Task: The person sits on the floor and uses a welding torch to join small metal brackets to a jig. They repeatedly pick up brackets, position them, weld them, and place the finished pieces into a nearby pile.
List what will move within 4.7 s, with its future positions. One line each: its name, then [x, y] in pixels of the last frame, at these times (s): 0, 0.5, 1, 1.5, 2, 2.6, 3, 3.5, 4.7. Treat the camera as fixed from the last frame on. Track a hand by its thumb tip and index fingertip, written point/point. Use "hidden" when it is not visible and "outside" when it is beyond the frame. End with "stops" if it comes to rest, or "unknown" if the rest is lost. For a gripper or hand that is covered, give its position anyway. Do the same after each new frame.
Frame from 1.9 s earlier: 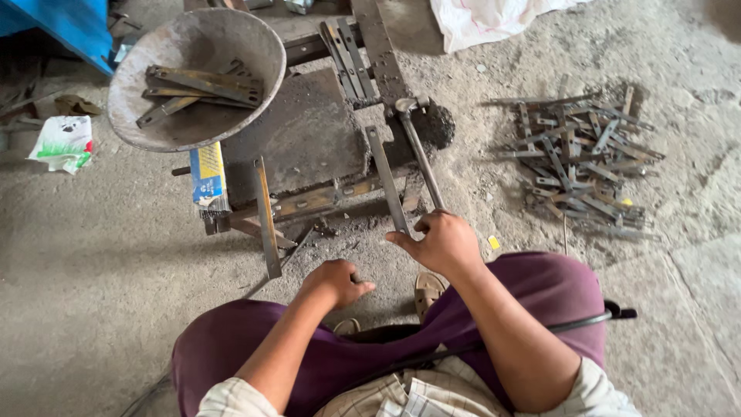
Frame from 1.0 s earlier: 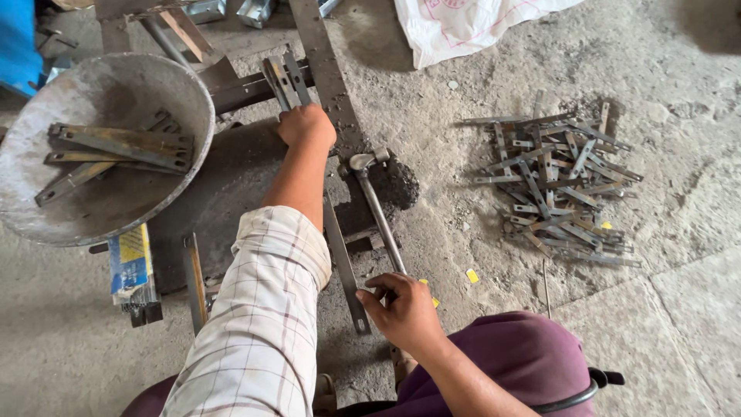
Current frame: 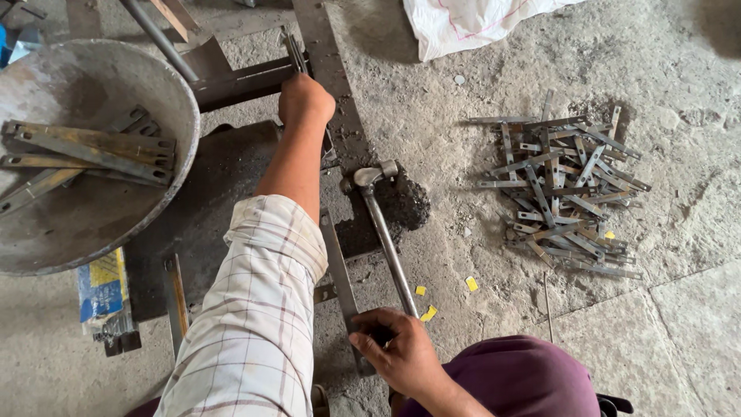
flat metal strip with holes (crossbar): [294, 56] [309, 64] [304, 64] [374, 308] [279, 252] [273, 253] [278, 253] [271, 267] [254, 266]
gray flat metal strip: [344, 291] [347, 287] [327, 284] [327, 284] [327, 284] [327, 284] [327, 284] [327, 284] [336, 251]
rusty flat metal strip: [176, 307] [176, 307] [176, 307] [176, 307] [176, 307] [176, 307] [176, 307] [156, 280] [175, 306]
small bunch of metal strips: [307, 90] [320, 102] [282, 72] stops
left hand: [320, 96]/[308, 94] [324, 103]/[315, 95] [291, 114]/[303, 122] [341, 344]/[354, 322] [271, 273]/[275, 252] [270, 270]/[275, 251] [272, 274]/[277, 252] [234, 300]/[223, 253] [215, 293]/[197, 246]
right hand: [353, 336]/[356, 323] [356, 334]/[359, 321] [376, 302]/[373, 288] [410, 281]/[383, 278] [415, 271]/[405, 261] [411, 268]/[405, 257] [415, 266]/[409, 256] [391, 286]/[392, 266] [331, 250]/[296, 216]

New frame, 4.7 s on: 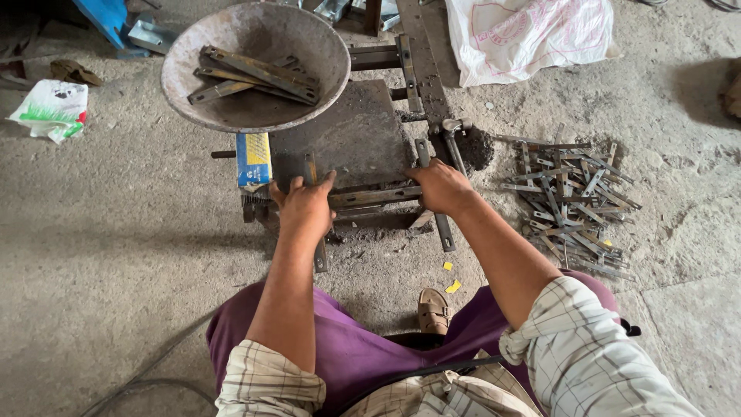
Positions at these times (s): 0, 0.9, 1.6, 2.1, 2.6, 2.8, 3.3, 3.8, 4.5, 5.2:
flat metal strip with holes (crossbar): [370, 197] [378, 197] [374, 191] [374, 189] [369, 186] [371, 183] stops
black welding electrode holder: [630, 329] hidden [636, 342] [675, 235] [555, 255] [549, 253] [552, 252] [553, 255] [552, 253] [546, 253]
left hand: [333, 216]/[333, 172] [383, 230]/[383, 189] [373, 224]/[379, 189] [376, 228]/[379, 188] [368, 217]/[374, 183] [371, 218]/[375, 182] [376, 218]/[376, 183] [378, 217]/[377, 181] stops
right hand: [428, 196]/[404, 169] [546, 224]/[568, 195] [617, 324]/[597, 326] [673, 229]/[647, 217] [504, 270]/[547, 238] [497, 269]/[539, 238] [497, 269]/[538, 237] [499, 270]/[537, 240] [498, 269]/[542, 238] [493, 271]/[533, 238]

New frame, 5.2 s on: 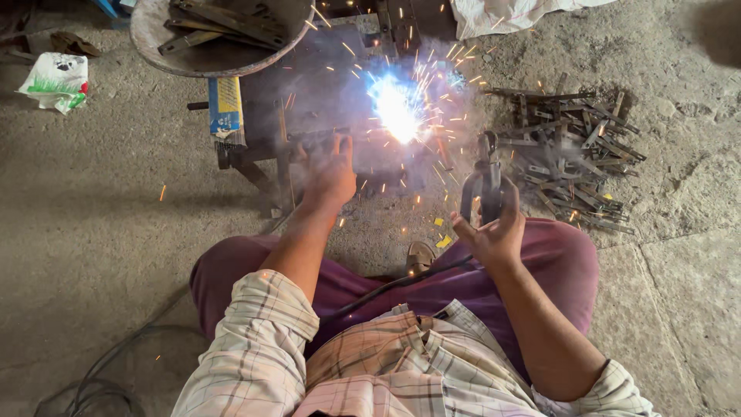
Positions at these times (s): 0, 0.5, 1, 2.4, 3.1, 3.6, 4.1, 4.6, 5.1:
flat metal strip with holes (crossbar): [339, 136] [341, 139] [356, 147] [370, 138] [361, 139] [366, 141] [359, 141] [364, 146] [339, 154]
black welding electrode holder: [486, 181] [524, 158] [299, 260] [256, 234] [255, 232] [257, 232] [266, 216] [533, 142] [518, 175]
left hand: [349, 168]/[348, 135] [356, 180]/[346, 138] [379, 172]/[367, 157] [370, 178]/[374, 146] [369, 185]/[368, 150] [384, 172]/[371, 145] [369, 178]/[373, 146] [386, 159]/[385, 134] [341, 155]/[346, 151]
right hand: [454, 213]/[492, 177] [489, 188]/[522, 153] [332, 273]/[316, 254] [283, 247]/[260, 229] [281, 246]/[262, 227] [285, 247]/[267, 225] [300, 231]/[287, 206] [570, 148]/[508, 147] [519, 171]/[510, 165]

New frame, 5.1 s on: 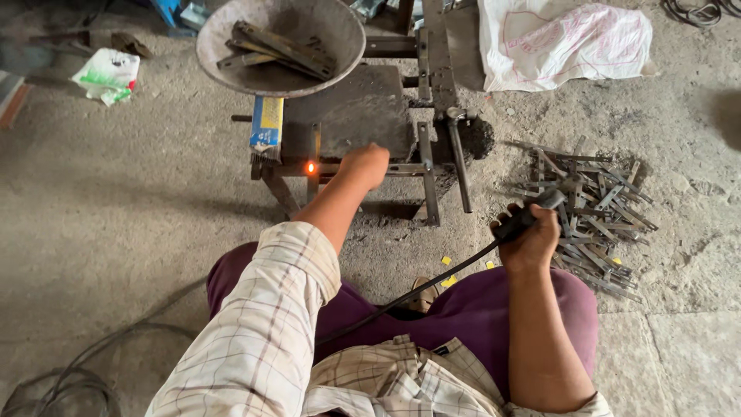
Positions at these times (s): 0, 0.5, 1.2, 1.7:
flat metal strip with holes (crossbar): [369, 169] [386, 140] [371, 120] [374, 118]
gray flat metal strip: [428, 173] [428, 161] [351, 88] [361, 84]
rusty flat metal strip: [314, 169] [356, 190] [400, 188] [398, 187]
black welding electrode holder: [535, 210] [522, 204] [457, 207] [452, 209]
left hand: [371, 171]/[376, 168] [385, 152]/[385, 147] [381, 138]/[377, 128] [383, 140]/[379, 129]
right hand: [536, 206]/[529, 200] [500, 214]/[523, 193] [437, 235]/[473, 189] [435, 236]/[468, 189]

